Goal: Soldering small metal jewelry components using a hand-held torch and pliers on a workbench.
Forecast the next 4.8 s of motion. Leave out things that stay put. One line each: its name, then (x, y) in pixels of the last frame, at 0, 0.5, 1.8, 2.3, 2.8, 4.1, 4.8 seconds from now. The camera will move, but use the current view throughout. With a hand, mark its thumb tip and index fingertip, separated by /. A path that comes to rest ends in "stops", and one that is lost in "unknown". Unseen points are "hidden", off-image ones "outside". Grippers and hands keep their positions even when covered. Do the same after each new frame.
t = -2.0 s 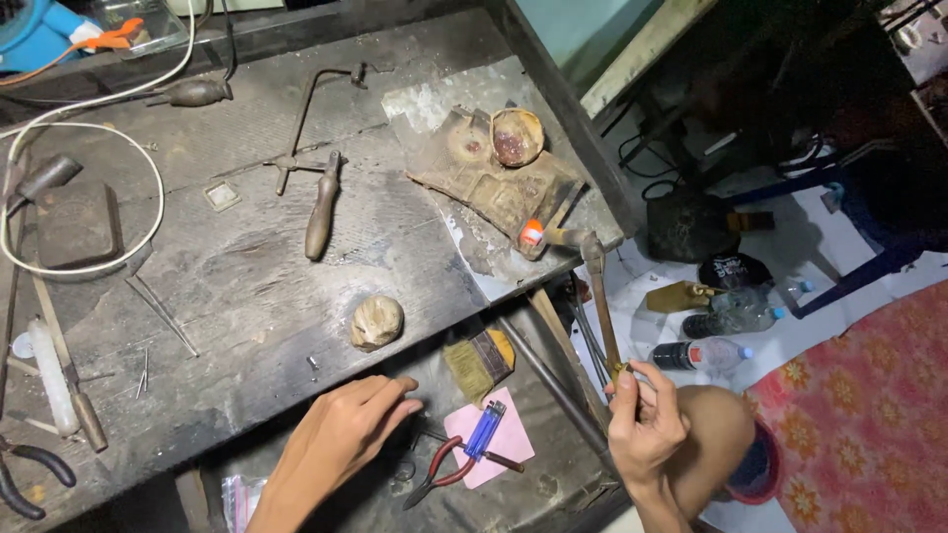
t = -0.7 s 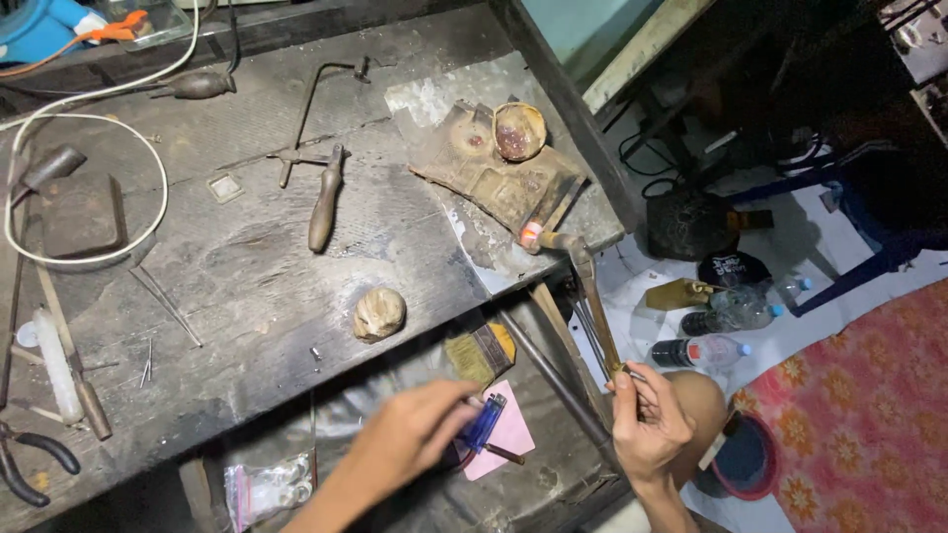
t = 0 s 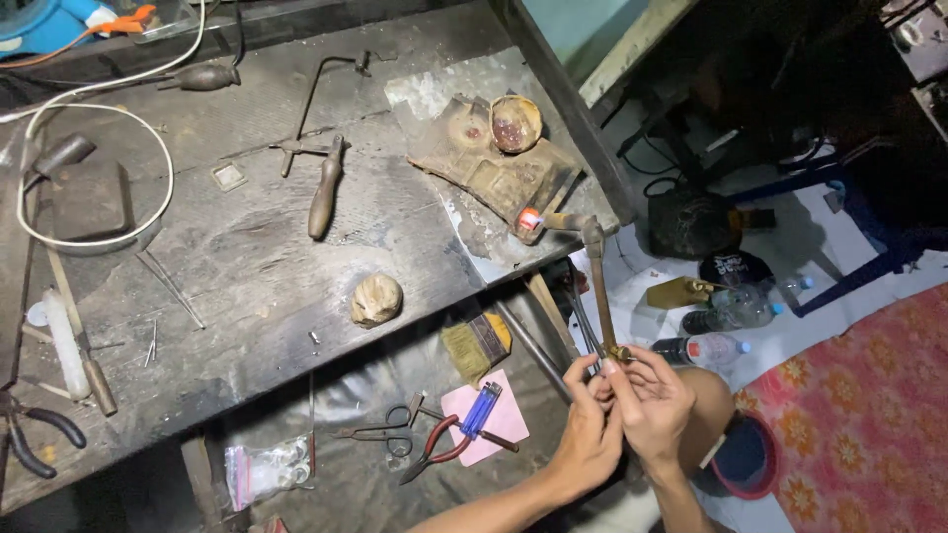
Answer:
left hand: (619, 397)/(601, 359) (620, 394)/(592, 351) (620, 382)/(613, 353) (611, 378)/(605, 351) (611, 383)/(606, 355) (472, 396)/(466, 345) (443, 409)/(465, 362)
right hand: (611, 368)/(622, 351) (605, 371)/(612, 355) (553, 307)/(563, 271) (554, 278)/(565, 248) (609, 294)/(618, 264) (623, 361)/(627, 351) (623, 364)/(630, 354)

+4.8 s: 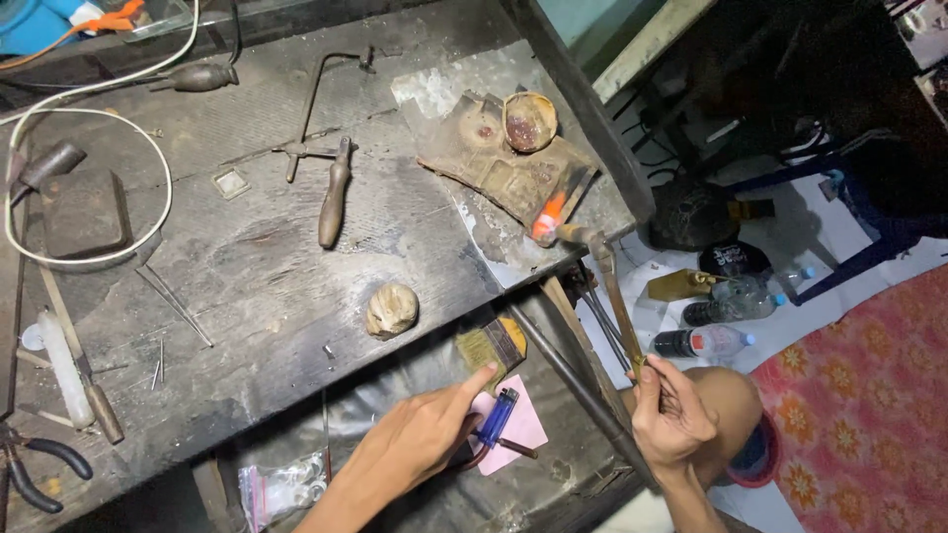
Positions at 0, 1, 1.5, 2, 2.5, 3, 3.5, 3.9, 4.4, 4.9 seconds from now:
brass gas torch: (618, 303) (616, 305) (617, 303) (613, 302) (610, 304) (612, 305) (634, 296) (654, 251) stops
left hand: (466, 420)/(488, 370) (428, 417)/(445, 405) (431, 418)/(445, 403) (428, 422)/(442, 408) (425, 422)/(441, 406) (423, 422)/(438, 411) (424, 423)/(439, 411) (424, 420)/(439, 409) stops
right hand: (648, 367)/(655, 357) (648, 368)/(656, 358) (649, 368)/(656, 357) (646, 369)/(654, 359) (645, 370)/(650, 363) (646, 373)/(651, 366) (670, 350)/(672, 340) (701, 288)/(695, 281) (703, 280)/(694, 274) (701, 277)/(692, 271)

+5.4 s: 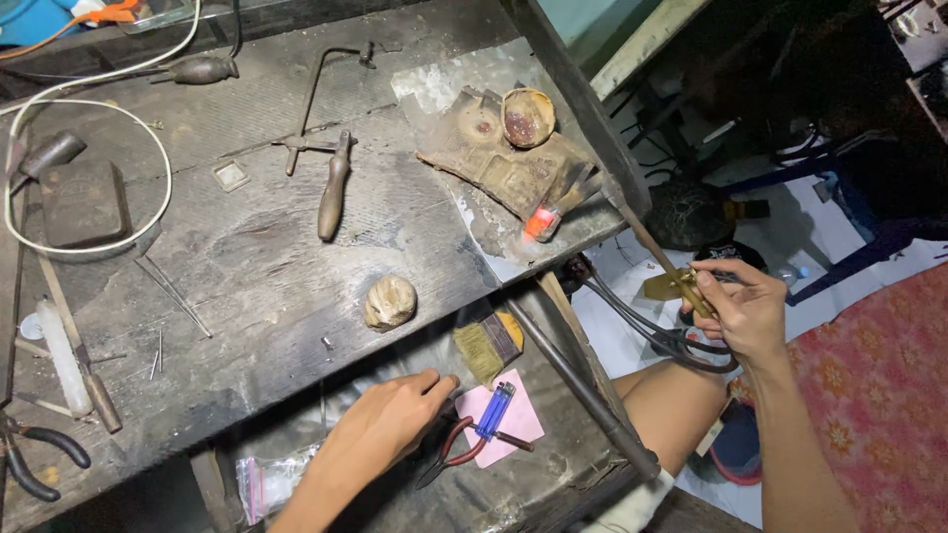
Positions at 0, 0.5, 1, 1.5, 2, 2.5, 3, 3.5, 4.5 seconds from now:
brass gas torch: (650, 243) (651, 243) (650, 243) (651, 243) (648, 242) (650, 243) (665, 240) (656, 242) (672, 237)
right hand: (699, 275)/(691, 267) (700, 276)/(692, 268) (698, 275)/(691, 266) (699, 276)/(690, 266) (698, 275)/(691, 267) (700, 274)/(691, 264) (711, 273)/(703, 266) (707, 276)/(701, 267) (719, 273)/(713, 268)

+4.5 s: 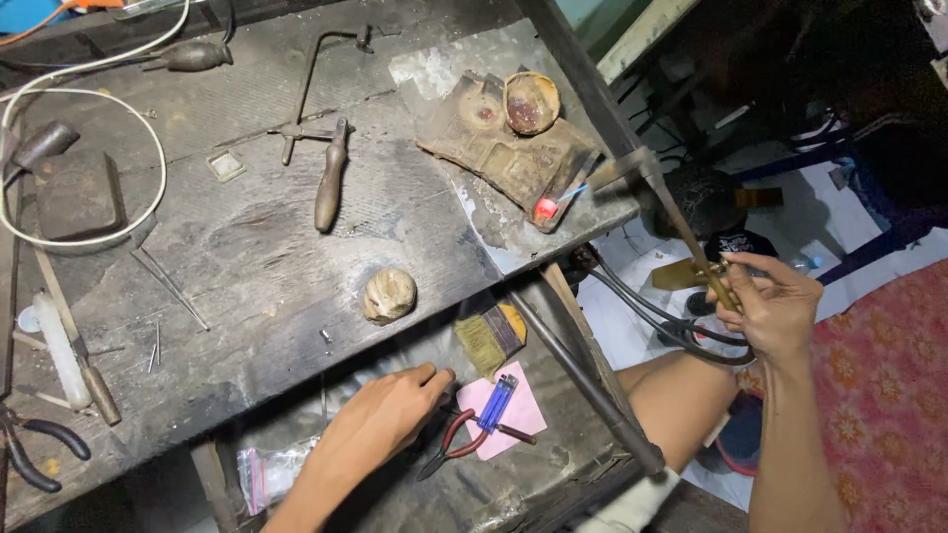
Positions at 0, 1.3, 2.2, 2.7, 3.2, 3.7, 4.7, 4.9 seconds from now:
brass gas torch: (680, 227) (658, 232) (570, 42) stops
metal tweezers: (172, 289) (172, 289) (172, 289) (172, 289) (154, 263) (341, 215) (590, 215) (604, 204)
right hand: (729, 264)/(722, 259) (707, 266)/(699, 259) (593, 66)/(592, 57) (441, 110)/(428, 103) (186, 305)/(179, 294) (358, 233)/(356, 219) (587, 213)/(588, 215) (597, 204)/(596, 211)

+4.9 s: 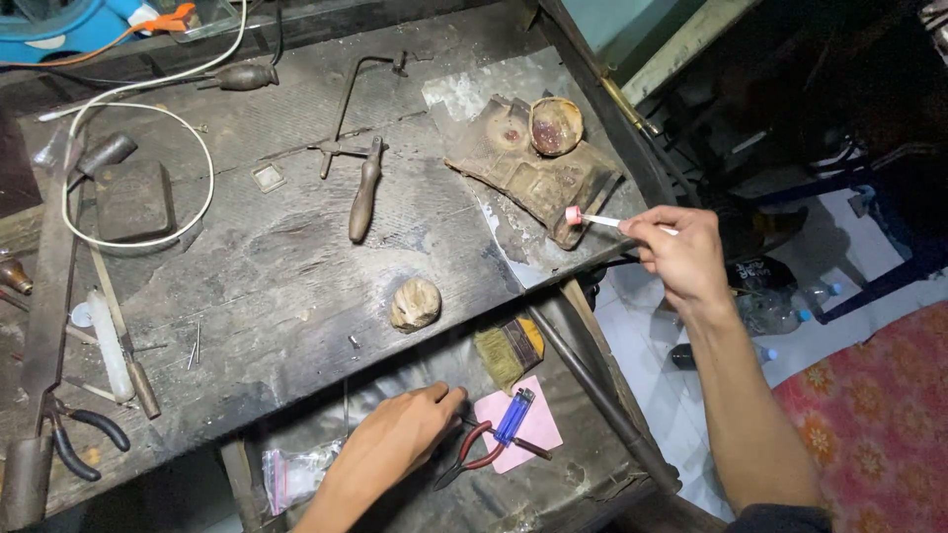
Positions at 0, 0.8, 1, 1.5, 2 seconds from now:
wide metal ring: (573, 216) (499, 224) (484, 220) (359, 229) outside
metal tweezers: (628, 225) (554, 251) (540, 249) (416, 247) outside
left hand: (443, 422)/(443, 417) (440, 422)/(444, 416) (437, 423)/(444, 417) (449, 418)/(454, 414) (489, 395)/(482, 399)
right hand: (621, 225)/(621, 232) (563, 250)/(558, 267) (550, 249)/(546, 265) (426, 249)/(431, 267) outside

